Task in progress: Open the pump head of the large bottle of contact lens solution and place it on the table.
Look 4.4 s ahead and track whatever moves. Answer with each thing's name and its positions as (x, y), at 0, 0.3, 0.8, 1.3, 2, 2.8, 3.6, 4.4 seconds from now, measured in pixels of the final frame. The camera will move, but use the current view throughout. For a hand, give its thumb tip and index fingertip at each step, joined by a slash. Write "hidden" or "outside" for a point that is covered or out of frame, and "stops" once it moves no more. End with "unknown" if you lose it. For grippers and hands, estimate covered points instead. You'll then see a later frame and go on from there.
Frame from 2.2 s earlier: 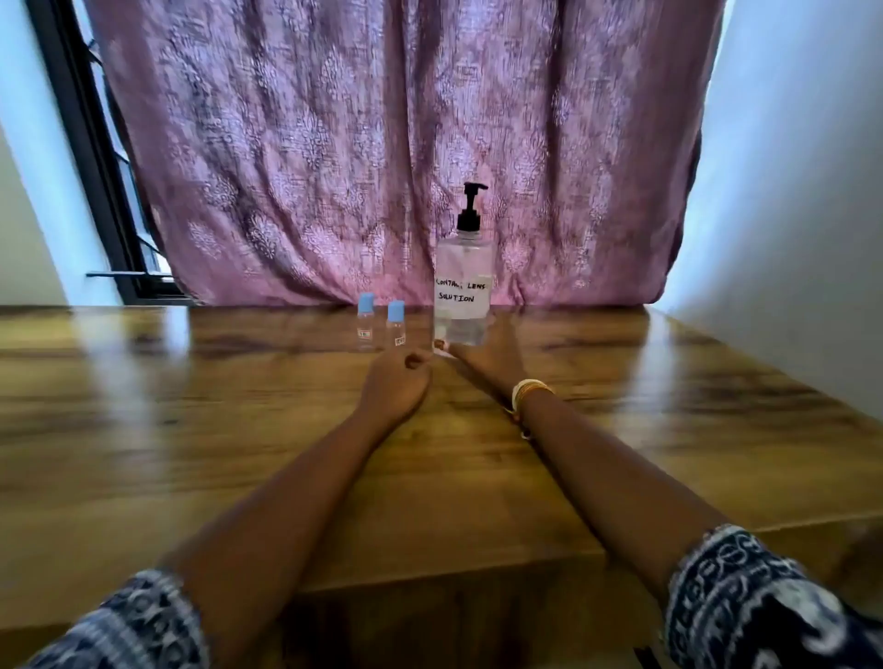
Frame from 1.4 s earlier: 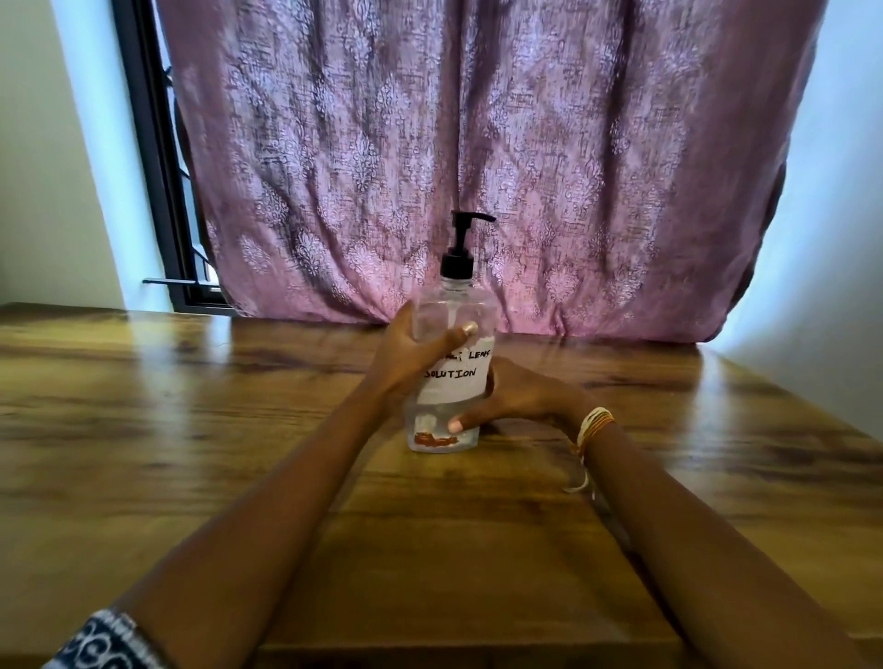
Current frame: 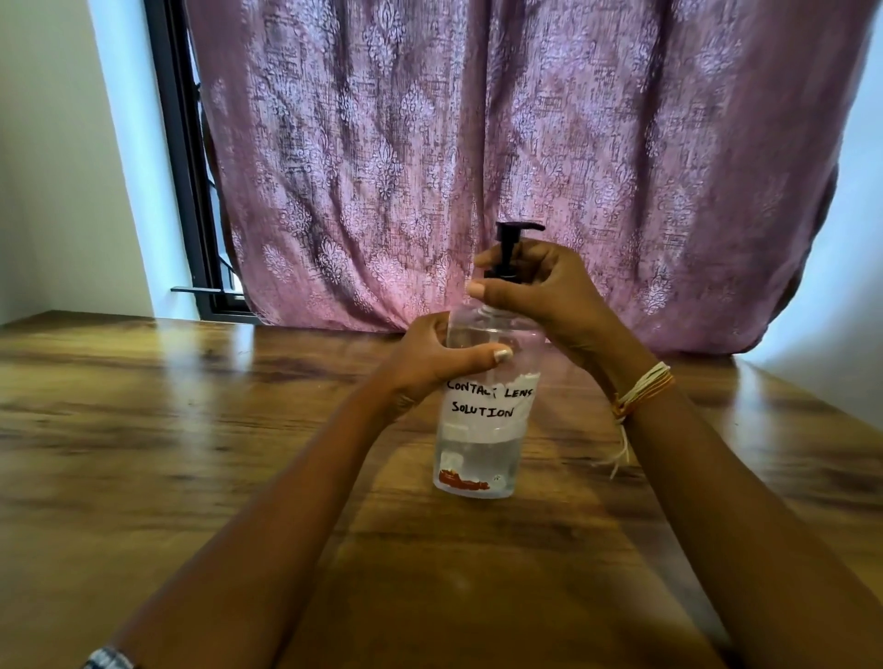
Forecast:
black pump head with tube: (506, 259) (501, 264) (504, 263) (503, 263) (503, 260) (509, 233) (852, 22) (650, 446)
left hand: (504, 356)/(507, 329) (506, 354)/(508, 330) (507, 352)/(510, 326) (504, 352)/(510, 327) (518, 343)/(511, 318) (497, 319)/(498, 311) (508, 314)/(504, 313) (486, 486)/(470, 412)
right hand: (478, 295)/(478, 266) (494, 292)/(476, 253) (498, 288)/(482, 253) (494, 289)/(484, 247) (501, 281)/(490, 248) (498, 268)/(495, 245) (794, 14)/outside (618, 448)/(615, 439)

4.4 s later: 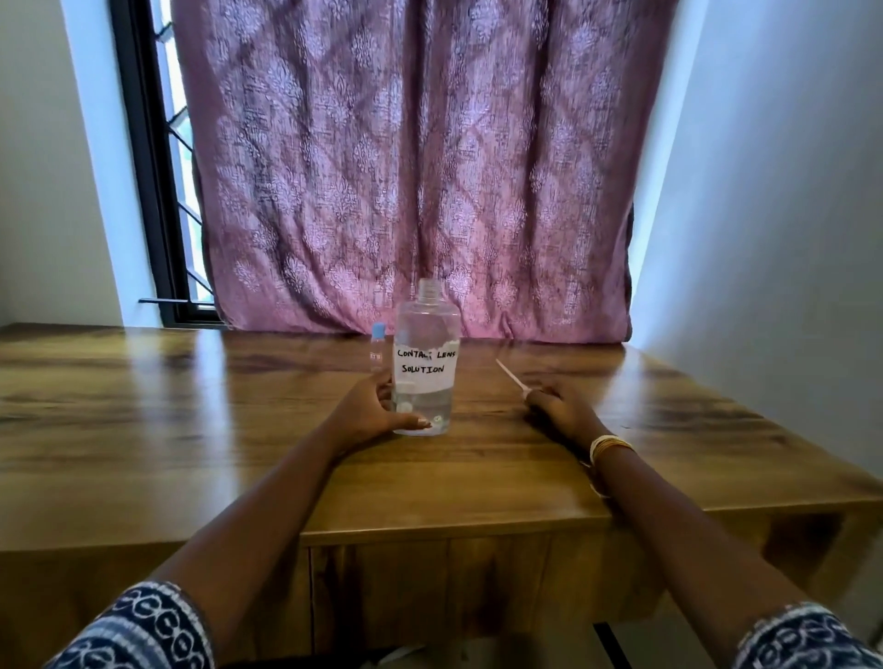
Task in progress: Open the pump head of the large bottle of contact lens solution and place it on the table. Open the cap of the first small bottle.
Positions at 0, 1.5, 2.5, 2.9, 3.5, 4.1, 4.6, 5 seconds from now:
large clear labeled solution bottle: (426, 361) (476, 341) stops
small clear bottle: hidden (401, 360) (367, 383) stops
small blue cap: hidden (401, 337) (366, 354) (366, 356) (366, 360) (367, 359) (365, 358) (368, 341)
left hand: (425, 428)/(414, 381) (354, 394)/(357, 391) (368, 385)/(364, 376) (372, 391)/(370, 382) (371, 395)/(376, 385) (373, 398)/(372, 390) stops
right hand: (519, 400)/(519, 396) (401, 396)/(405, 356) (369, 402)/(368, 379) (350, 359)/(369, 353) (362, 361)/(351, 351) (358, 372)/(356, 340) (362, 362)/(361, 338) (364, 347)/(373, 331)

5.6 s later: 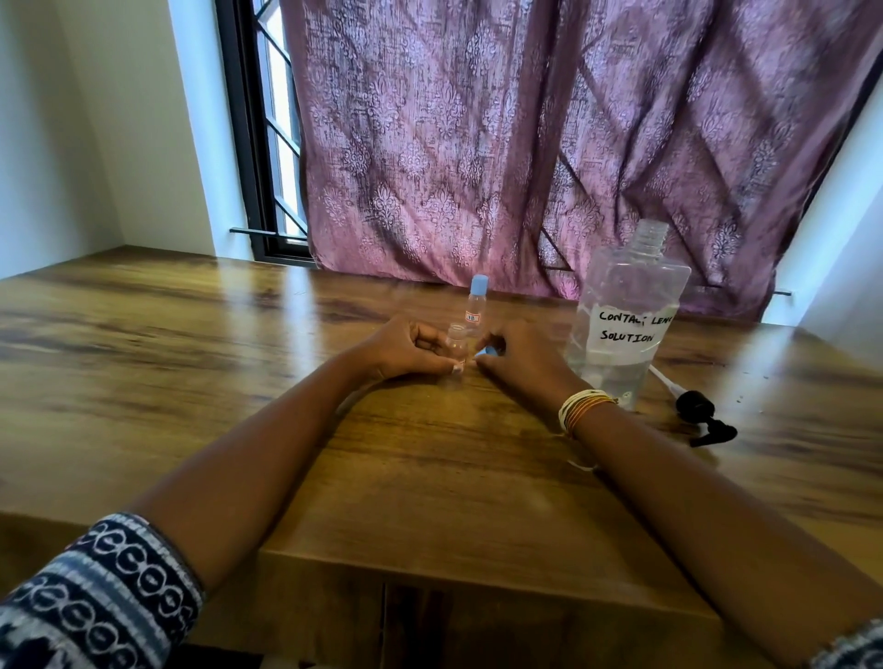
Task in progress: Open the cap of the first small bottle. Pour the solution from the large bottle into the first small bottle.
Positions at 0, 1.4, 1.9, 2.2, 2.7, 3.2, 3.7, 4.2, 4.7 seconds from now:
large clear labeled solution bottle: (626, 319) (592, 321) (569, 306) (559, 325) (564, 325) (572, 322) (575, 318) (579, 314) (581, 312)
small clear bottle: (458, 359) (481, 361) (481, 367) (481, 370) (486, 372) (488, 374) (488, 373) (487, 376) (485, 381)
left hand: (454, 371)/(460, 354) (479, 364)/(484, 343) (477, 350)/(487, 335) (482, 355)/(489, 344) (490, 357)/(498, 345) stops
right hand: (476, 359)/(477, 346) (572, 289)/(596, 263) (538, 334)/(562, 274) (532, 354)/(537, 293) (528, 347)/(532, 293) (526, 338)/(528, 295) (527, 335)/(529, 292) (531, 331)/(529, 291) (535, 330)/(533, 287)

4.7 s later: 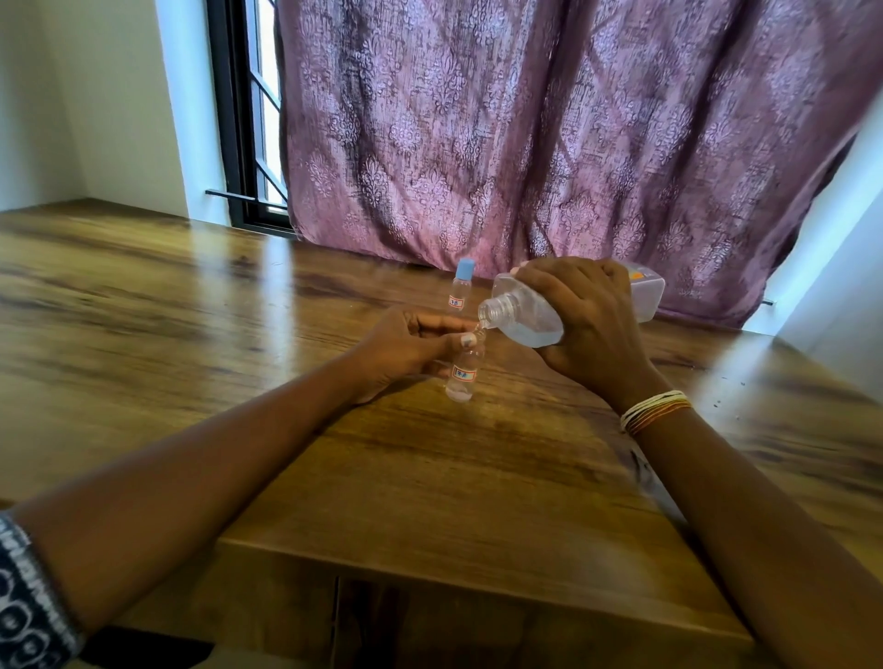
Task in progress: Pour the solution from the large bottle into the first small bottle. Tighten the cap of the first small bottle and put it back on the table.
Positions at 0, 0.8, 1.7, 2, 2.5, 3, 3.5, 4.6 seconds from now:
large clear labeled solution bottle: (568, 303) (569, 302) (569, 302) (568, 302) (543, 288) (575, 297) (584, 280) (584, 280)
small clear bottle: (464, 368) (463, 369) (463, 370) (463, 370) (464, 369) (464, 369) (448, 362) (436, 350)
left hand: (468, 344)/(482, 330) (468, 343)/(479, 330) (467, 342)/(480, 330) (467, 342)/(480, 330) (467, 343)/(482, 329) (469, 359)/(482, 337) (445, 374)/(458, 351) (432, 342)/(442, 329)
right hand: (519, 318)/(521, 273) (517, 316)/(521, 272) (519, 315)/(521, 274) (516, 317)/(519, 274) (507, 316)/(540, 252) (555, 264)/(592, 244) (544, 282)/(539, 277) (460, 303)/(465, 285)

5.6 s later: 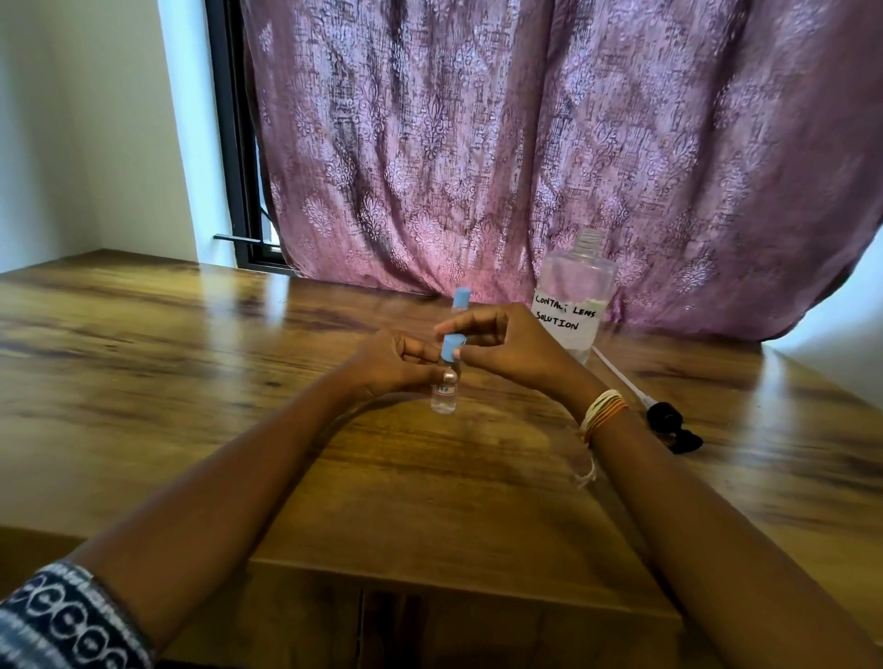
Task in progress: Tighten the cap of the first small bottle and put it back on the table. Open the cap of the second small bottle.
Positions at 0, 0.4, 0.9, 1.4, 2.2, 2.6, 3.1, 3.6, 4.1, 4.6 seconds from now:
small clear bottle: (446, 388) (445, 388) (445, 389) (446, 390) (446, 391) (444, 389) (432, 370) (382, 337) (386, 328) (386, 328)
small blue cap: (453, 348) (452, 348) (452, 349) (452, 350) (452, 352) (450, 350) (438, 334) (387, 306) stops
small clear bottle: (457, 322) (457, 322) (457, 322) (457, 322) (457, 322) (457, 322) (457, 322) (457, 322) (456, 323) (443, 369)
small blue cap: (461, 298) (461, 298) (461, 298) (461, 298) (461, 298) (461, 298) (461, 298) (461, 298) (459, 298) (447, 336)
left hand: (449, 380)/(456, 367) (450, 380)/(457, 367) (450, 382)/(457, 365) (450, 382)/(457, 366) (450, 382)/(457, 366) (445, 381)/(454, 363) (423, 346)/(432, 343) (361, 333)/(367, 333) (410, 350)/(412, 360) (450, 365)/(437, 354)
right hand: (451, 355)/(442, 330) (457, 354)/(444, 316) (463, 350)/(446, 311) (452, 359)/(437, 319) (458, 356)/(446, 332) (446, 357)/(440, 322) (432, 387)/(429, 354) (383, 356)/(391, 336) (441, 321)/(471, 313) (436, 377)/(440, 362)

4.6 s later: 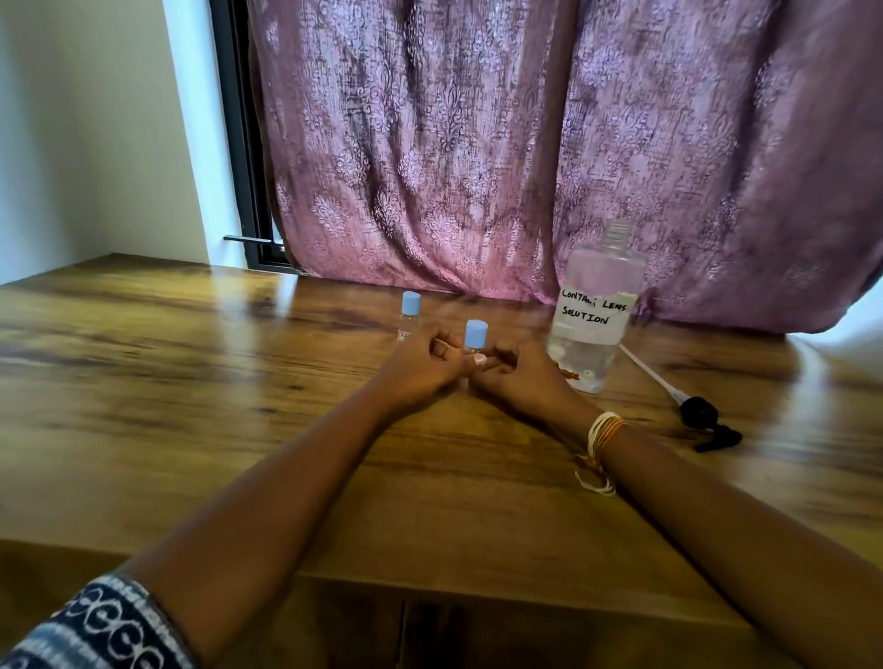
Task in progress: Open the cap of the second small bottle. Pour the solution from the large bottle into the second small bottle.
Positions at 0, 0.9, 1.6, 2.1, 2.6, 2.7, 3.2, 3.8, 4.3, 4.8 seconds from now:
large clear labeled solution bottle: (595, 310) (595, 310) (595, 310) (595, 310) (595, 310) (595, 310) (595, 310) (600, 314) (560, 318) (562, 327)
small clear bottle: (470, 368) (482, 378) stops
small blue cap: (475, 334) (486, 340) (487, 339) (490, 338) (503, 345) (503, 357) stops
left hand: (476, 364)/(461, 352) (485, 377)/(491, 369) (490, 384)/(487, 370) (489, 383)/(485, 370) (486, 383)/(480, 371) (486, 382)/(481, 370) (488, 385)/(484, 370) (491, 375)/(493, 358) (488, 363)/(497, 353) (487, 359)/(492, 348)
right hand: (462, 376)/(465, 360) (472, 354)/(469, 326) (482, 343)/(481, 309) (489, 350)/(496, 321) (503, 347)/(493, 335) (501, 357)/(492, 337) (552, 298)/(545, 290) (580, 287)/(606, 270) (541, 354)/(542, 288) (528, 352)/(521, 295)

